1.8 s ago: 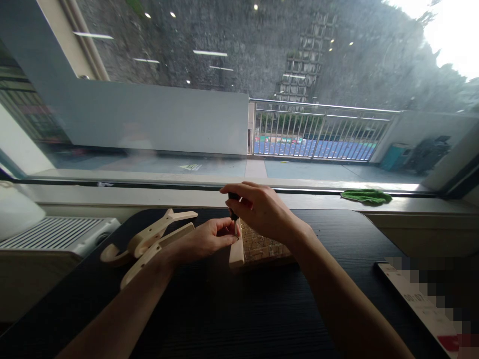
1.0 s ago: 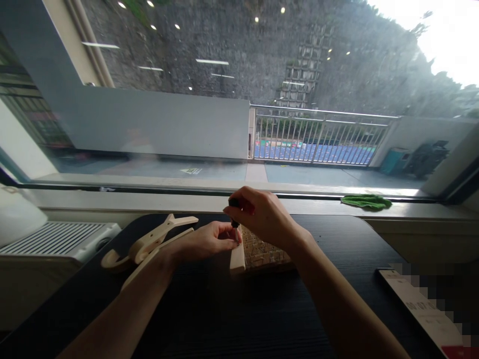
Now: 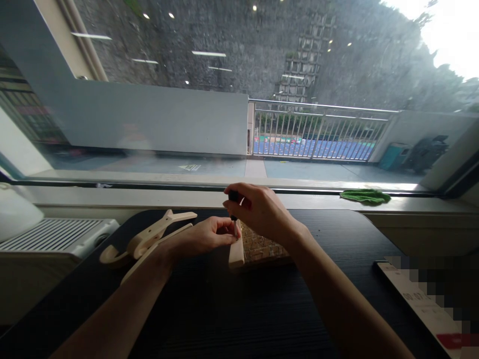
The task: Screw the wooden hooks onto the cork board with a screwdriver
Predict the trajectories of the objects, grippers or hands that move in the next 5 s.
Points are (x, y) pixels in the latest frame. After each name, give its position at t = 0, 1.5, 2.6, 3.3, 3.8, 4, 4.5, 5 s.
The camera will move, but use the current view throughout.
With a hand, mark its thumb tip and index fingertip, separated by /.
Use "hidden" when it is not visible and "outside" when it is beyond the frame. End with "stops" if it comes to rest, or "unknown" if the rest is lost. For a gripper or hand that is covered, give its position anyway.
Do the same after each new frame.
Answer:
right hand: (230, 204)/(226, 196) (239, 198)/(225, 192) (233, 200)/(221, 193) (235, 201)/(230, 194) (234, 201)/(227, 196) (242, 200)/(226, 194) (237, 199)/(230, 194) (237, 199)/(225, 196)

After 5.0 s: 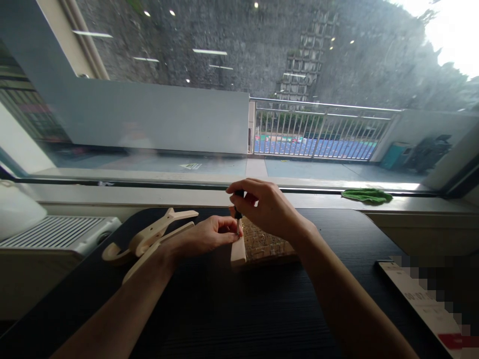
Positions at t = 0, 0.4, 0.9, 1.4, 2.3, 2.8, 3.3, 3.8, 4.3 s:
right hand: (238, 197)/(227, 195) (235, 200)/(229, 194) (231, 201)/(220, 192) (232, 201)/(219, 193) (236, 202)/(230, 187) (239, 199)/(224, 190) (231, 203)/(226, 196) (234, 201)/(221, 196) (228, 204)/(226, 196)

